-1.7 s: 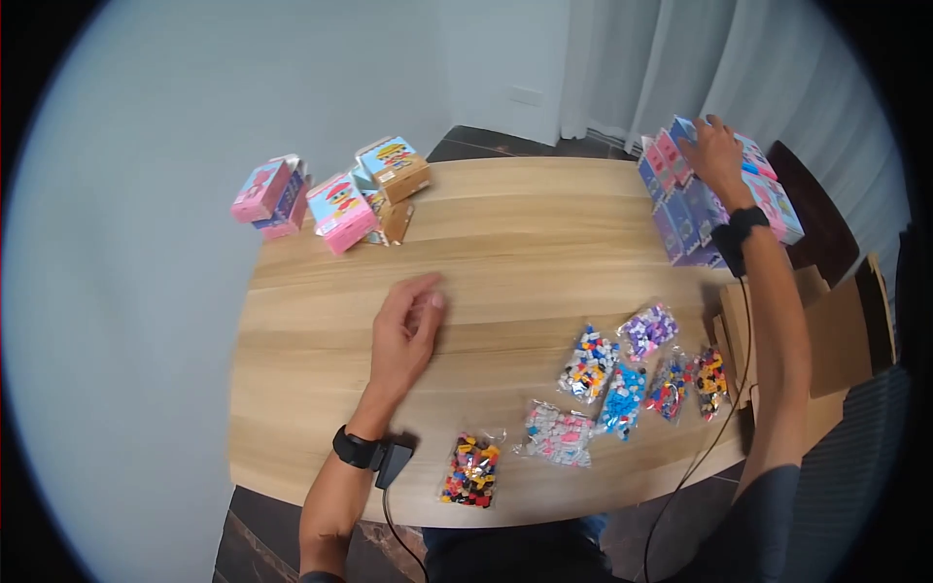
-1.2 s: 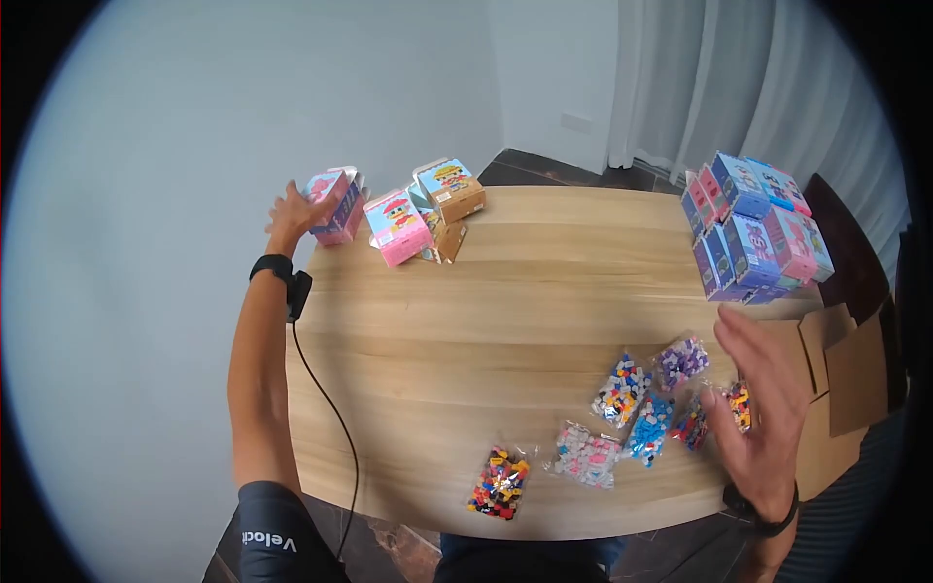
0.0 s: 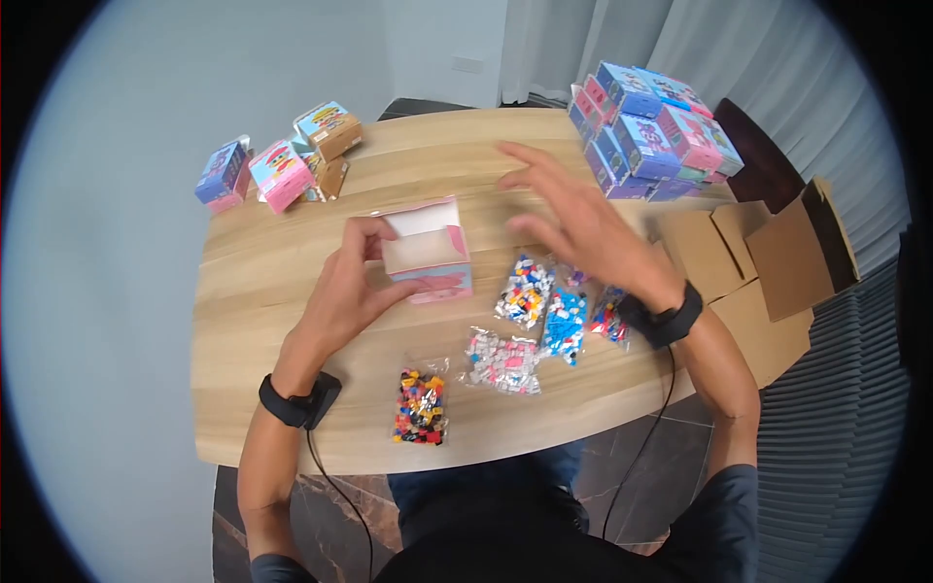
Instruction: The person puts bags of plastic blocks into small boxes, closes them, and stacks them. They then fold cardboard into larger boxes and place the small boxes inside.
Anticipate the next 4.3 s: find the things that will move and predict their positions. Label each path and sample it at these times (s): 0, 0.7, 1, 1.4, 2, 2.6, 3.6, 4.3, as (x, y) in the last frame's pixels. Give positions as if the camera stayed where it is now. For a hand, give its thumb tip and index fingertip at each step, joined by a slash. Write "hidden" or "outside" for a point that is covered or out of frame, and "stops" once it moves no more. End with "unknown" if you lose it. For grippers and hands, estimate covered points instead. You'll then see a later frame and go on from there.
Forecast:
pink and blue bear box: (427, 255) (446, 261) (453, 263) (456, 259) (457, 258) (442, 284) (439, 276) (609, 92)
bag of purple and white blocks: hidden (427, 261) (485, 203) (467, 224) (459, 265) hidden hidden hidden
left hand: (418, 282)/(389, 235) (449, 292)/(425, 226) (445, 292)/(418, 225) (446, 290)/(417, 220) (449, 294)/(453, 242) (418, 251)/(431, 235) (432, 277)/(445, 250) (365, 224)/(375, 200)
right hand: (519, 228)/(512, 181) (446, 285)/(434, 227) (503, 227)/(487, 184) (501, 226)/(465, 201) (473, 247)/(459, 218) (463, 247)/(448, 229) (466, 261)/(449, 232) (607, 144)/(634, 92)

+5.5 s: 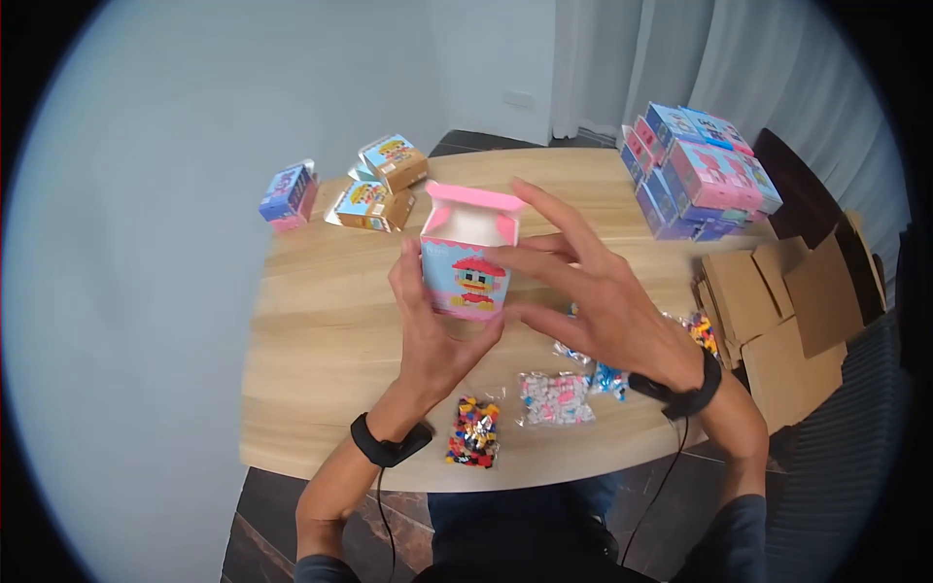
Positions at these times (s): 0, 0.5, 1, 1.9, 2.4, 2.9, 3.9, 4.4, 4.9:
pink box with red-hatted duck: (468, 262) (509, 307) (496, 288) (514, 319) (508, 305) (503, 310) (506, 307) (627, 128) (594, 159)
bag of white, blue and yellow blocks: (570, 350) (570, 350) (570, 350) (505, 278) (500, 288) (490, 297) hidden hidden hidden
left hand: (491, 314)/(399, 239) (495, 326)/(512, 273) (491, 321)/(466, 272) (490, 330)/(468, 277) (493, 331)/(468, 269) (494, 318)/(484, 266) (485, 315)/(501, 290) (442, 262)/(447, 240) (442, 272)/(447, 262)
right hand: (527, 298)/(509, 228) (553, 291)/(541, 286) (659, 319)/(645, 274) (521, 284)/(527, 246) (534, 278)/(533, 242) (528, 294)/(511, 262) (518, 320)/(515, 258) (629, 174)/(645, 105) (585, 183)/(599, 153)

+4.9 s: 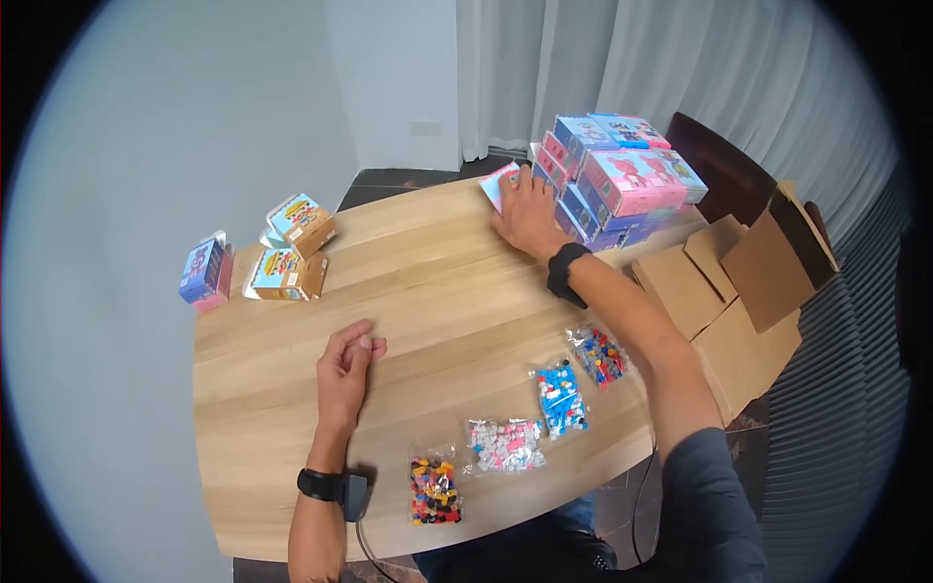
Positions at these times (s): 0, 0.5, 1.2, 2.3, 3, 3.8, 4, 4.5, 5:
pink box with red-hatted duck: (504, 187) (526, 187) stops
brown and blue burger box: (300, 224) (300, 224) (312, 206) (441, 367) (449, 362) (431, 373) (426, 379) (430, 373) (484, 256)
bag of light blue blocks: (560, 398) (560, 398) (560, 398) (560, 398) (435, 335) (429, 375) (422, 372) hidden hidden
left hand: (365, 338)/(369, 325) (361, 336)/(355, 321) (343, 222)/(300, 188) (435, 394)/(401, 351) (443, 394)/(408, 333) (417, 365)/(413, 332) (390, 364)/(379, 330) (417, 380)/(430, 364) (355, 336)/(359, 311)
right hand: (498, 213)/(509, 180) (483, 212)/(491, 184) (515, 359)/(509, 313) (505, 368)/(491, 344) (467, 341)/(457, 295) (447, 361)/(420, 330) (450, 363)/(422, 340) (458, 367)/(426, 343) (491, 305)/(496, 245)

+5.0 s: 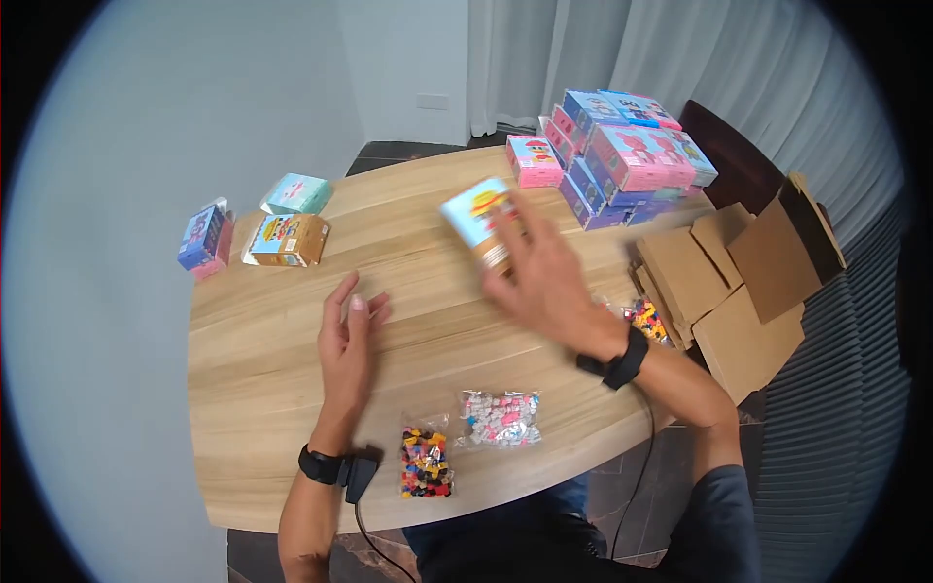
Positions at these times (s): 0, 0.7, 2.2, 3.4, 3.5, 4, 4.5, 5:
brown and blue burger box: (485, 222) (558, 209) stops
purple cartoon box: (202, 230) (203, 219) (450, 361) (425, 345) (420, 348) (429, 343) (418, 332) (406, 349)
bag of yellow, black and red blocks: (646, 322) (646, 322) (646, 322) (427, 320) (395, 331) (395, 306) (415, 329) (406, 333)
left hand: (350, 299)/(356, 274) (225, 209)/(174, 193) (439, 400)/(426, 355) (417, 365)/(383, 311) (414, 365)/(379, 313) (417, 366)/(380, 310) (411, 360)/(381, 301) (402, 346)/(356, 295)
right hand: (491, 272)/(498, 211) (572, 357)/(560, 308) (498, 387)/(492, 357) (478, 297)/(492, 244) (430, 335)/(405, 295) (426, 301)/(406, 265) (451, 290)/(432, 259) (432, 335)/(402, 305)

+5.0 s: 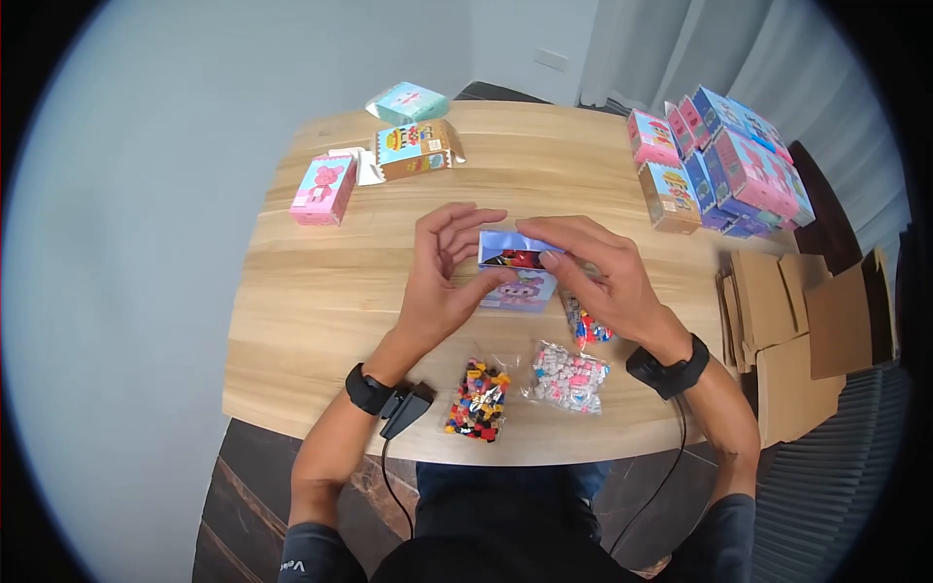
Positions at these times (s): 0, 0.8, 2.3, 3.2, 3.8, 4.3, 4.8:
purple cartoon box: (516, 274) (511, 266) (665, 129) stops
pink and blue bear box: (324, 188) (324, 188) (328, 186) (496, 264) (514, 266) stops
bag of grey, red and blue blocks: (585, 321) (585, 321) (585, 321) (585, 306) (561, 217) (545, 196) (513, 270)
left hand: (506, 272)/(474, 206) (494, 273)/(508, 246) (350, 217)/(279, 154) (456, 223)/(456, 222) (458, 228)/(491, 222) (460, 235)/(487, 218) (462, 238)/(498, 229)
right hand: (545, 268)/(525, 228) (541, 290)/(531, 236) (560, 277)/(569, 201) (579, 293)/(587, 237) (567, 225)/(563, 185) (581, 185)/(588, 158) (563, 229)/(560, 189)

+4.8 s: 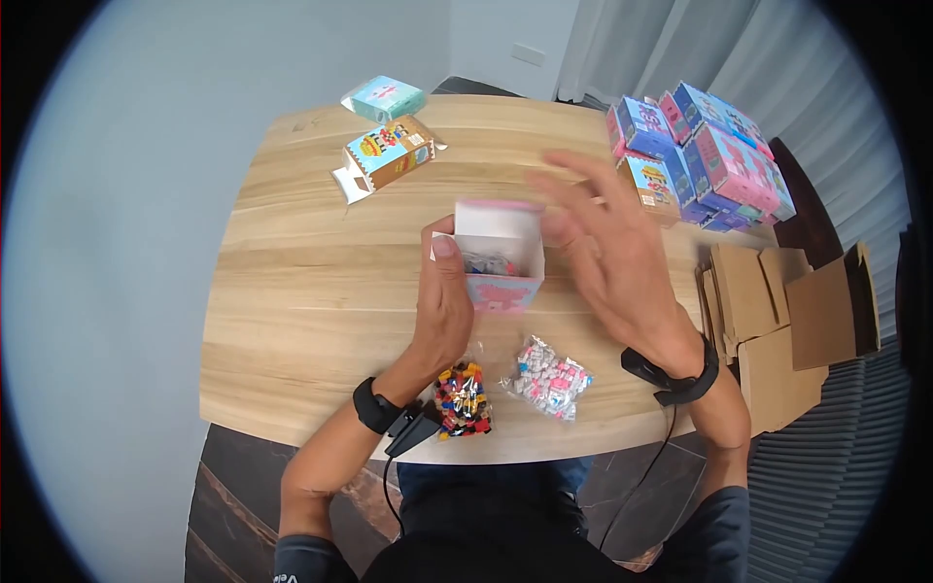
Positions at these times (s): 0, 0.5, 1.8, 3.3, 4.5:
pink and blue bear box: (500, 262) (515, 266) (651, 168) (668, 176) (668, 176)
brown and blue snack-picture box: (389, 152) (389, 152) (389, 152) (509, 216) (476, 156)
bag of grey, red and blue blocks: (491, 265) (515, 267) hidden hidden hidden
left hand: (440, 233)/(476, 224) (491, 244)/(492, 207) (452, 223)/(456, 201) (531, 298)/(534, 172) (486, 171)/(454, 108)
right hand: (544, 223)/(542, 183) (539, 249)/(529, 207) (647, 187)/(666, 151) (590, 252)/(554, 202) (552, 253)/(570, 203)

